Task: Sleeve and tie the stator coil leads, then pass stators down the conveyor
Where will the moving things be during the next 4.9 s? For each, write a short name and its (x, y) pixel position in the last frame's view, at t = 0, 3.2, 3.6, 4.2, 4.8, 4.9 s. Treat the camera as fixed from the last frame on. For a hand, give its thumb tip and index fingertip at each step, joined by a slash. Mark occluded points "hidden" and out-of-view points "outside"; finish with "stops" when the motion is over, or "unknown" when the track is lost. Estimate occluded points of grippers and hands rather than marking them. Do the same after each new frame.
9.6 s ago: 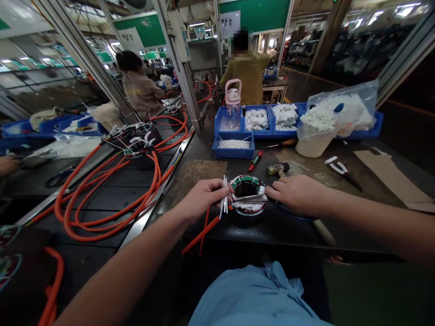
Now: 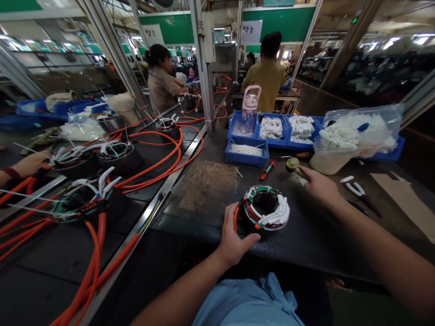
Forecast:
motor stator with orange cables: (265, 210) (282, 187) (286, 182) (285, 183) (279, 184) (279, 182)
wooden-handled mallet: (309, 179) (312, 196) stops
left hand: (259, 237)/(242, 203) (290, 129)/(287, 135) (288, 175)/(280, 172) (286, 169)/(289, 166) (276, 170)/(277, 174) (278, 168)/(276, 174)

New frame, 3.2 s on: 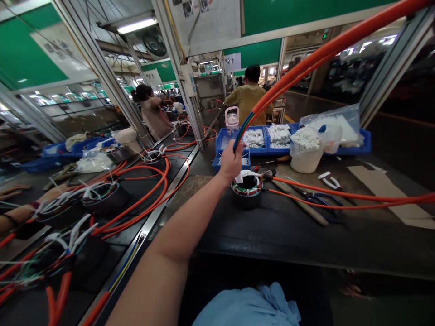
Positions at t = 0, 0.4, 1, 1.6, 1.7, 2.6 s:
left hand: (242, 142)/(245, 146) (255, 178)/(251, 177) (253, 173)/(258, 170) (248, 175)/(251, 179) (248, 173)/(250, 178) (252, 152)/(251, 155)

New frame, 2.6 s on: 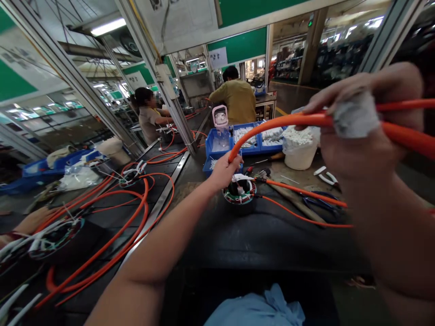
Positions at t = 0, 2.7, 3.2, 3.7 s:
motor stator with orange cables: (239, 193) (200, 263) (221, 223) (225, 237)
left hand: (241, 159)/(240, 162) (197, 258)/(215, 237) (224, 239)/(223, 225) (238, 248)/(243, 224)

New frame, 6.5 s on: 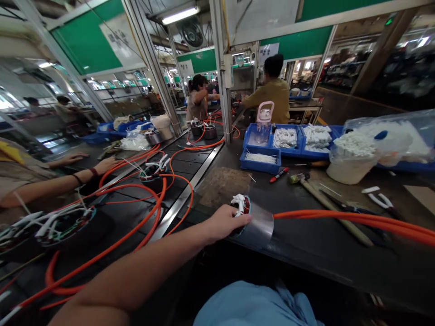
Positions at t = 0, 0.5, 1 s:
motor stator with orange cables: (251, 222) (223, 177) (224, 157)
left hand: (253, 218)/(240, 229) (229, 176)/(220, 181) (223, 167)/(223, 154)

